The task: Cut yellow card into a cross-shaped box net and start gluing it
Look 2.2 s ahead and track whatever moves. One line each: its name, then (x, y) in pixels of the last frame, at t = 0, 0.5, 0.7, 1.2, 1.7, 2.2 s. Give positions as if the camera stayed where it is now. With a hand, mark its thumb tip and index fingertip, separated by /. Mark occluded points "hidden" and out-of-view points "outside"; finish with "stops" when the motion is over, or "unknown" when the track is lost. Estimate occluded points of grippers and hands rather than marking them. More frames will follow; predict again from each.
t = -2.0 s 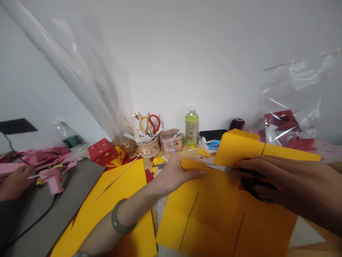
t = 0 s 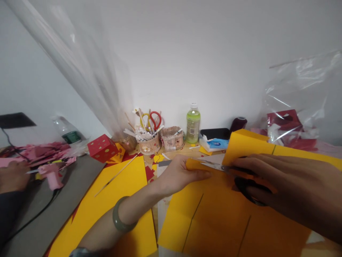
black-handled scissors: (236, 174) (235, 174) (235, 174) (232, 175) (231, 176) (229, 174)
right hand: (249, 171)/(235, 169) (252, 168)/(235, 169) (254, 169)/(236, 170) (247, 168)/(234, 172) (243, 171)/(230, 171) (239, 170)/(228, 170)

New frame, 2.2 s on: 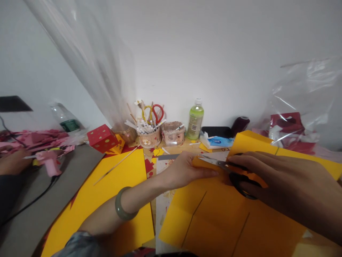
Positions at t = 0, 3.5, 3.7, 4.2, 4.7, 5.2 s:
yellow card box net with black lines: (232, 200) (205, 107) (214, 125) (200, 110) (193, 109) (182, 106)
black-handled scissors: (233, 171) (298, 130) (261, 159) (248, 190) (217, 179) (211, 161)
left hand: (222, 175)/(227, 165) (195, 143)/(198, 140) (214, 162)/(217, 147) (197, 142)/(194, 129) (189, 135)/(188, 130) (183, 130)/(181, 124)
right hand: (246, 167)/(232, 167) (279, 126)/(274, 125) (246, 151)/(252, 149) (233, 191)/(238, 181) (207, 180)/(203, 182) (202, 160)/(192, 159)

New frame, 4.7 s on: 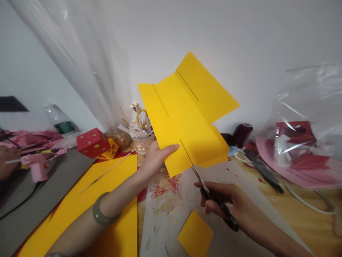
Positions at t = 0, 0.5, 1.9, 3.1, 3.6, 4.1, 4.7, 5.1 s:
yellow card box net with black lines: (186, 114) (175, 111) (180, 112) (179, 108) (179, 109) (178, 108) (179, 108) (183, 110)
black-handled scissors: (211, 198) (205, 174) (207, 173) (205, 173) stops
left hand: (181, 144)/(181, 137) (175, 137)/(174, 130) (176, 138)/(175, 128) (175, 137)/(173, 129) (175, 137)/(173, 129) (174, 137)/(172, 129) (175, 137)/(171, 129) (178, 139)/(175, 129)
right hand: (199, 199)/(195, 199) (195, 174)/(185, 169) (199, 173)/(185, 171) (198, 179)/(186, 170) (197, 177)/(187, 169) (195, 179)/(187, 174) stops

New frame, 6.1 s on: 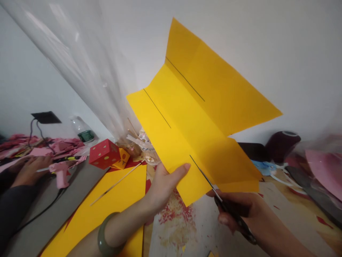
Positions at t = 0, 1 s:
right hand: (209, 212)/(200, 202) (211, 215)/(227, 223)

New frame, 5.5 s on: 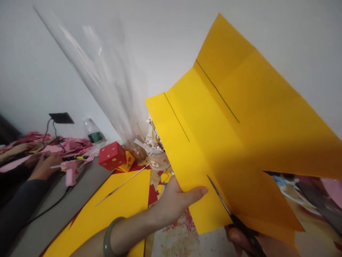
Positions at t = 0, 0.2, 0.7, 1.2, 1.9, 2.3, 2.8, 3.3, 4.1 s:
yellow card box net with black lines: (224, 143) (224, 143) (212, 145) (158, 131) (160, 153) stops
black-handled scissors: (236, 221) (236, 221) (244, 213) (256, 201) (239, 218) (241, 221) (240, 220) (238, 218) (237, 216)
left hand: (209, 188)/(209, 174) (210, 188)/(210, 173) (180, 161)/(183, 166) (178, 154)/(177, 175) (192, 185)/(194, 215) (193, 186)/(192, 216) (192, 186)/(193, 216) stops

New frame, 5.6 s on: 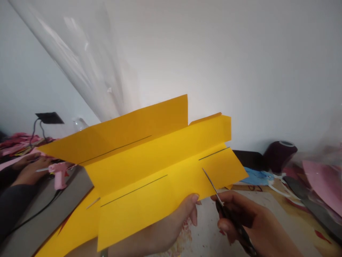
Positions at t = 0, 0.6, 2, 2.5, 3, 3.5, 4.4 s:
yellow card box net with black lines: (156, 157) (159, 161) (161, 163) (161, 158) (161, 148) (165, 148) (179, 147)
black-handled scissors: (224, 211) (226, 210) (226, 210) (225, 207) (241, 191) (252, 187) (263, 195)
left hand: (189, 193)/(191, 227) (195, 196)/(192, 232) (197, 198)/(194, 234) (190, 192)/(190, 232) (183, 179)/(186, 214) (182, 176)/(187, 209) (179, 175)/(190, 180)
right hand: (210, 214)/(211, 204) (210, 215)/(212, 207) (209, 214)/(211, 183) (212, 208)/(216, 174) (222, 187)/(225, 182) (229, 181)/(232, 163) (230, 187)/(225, 170)

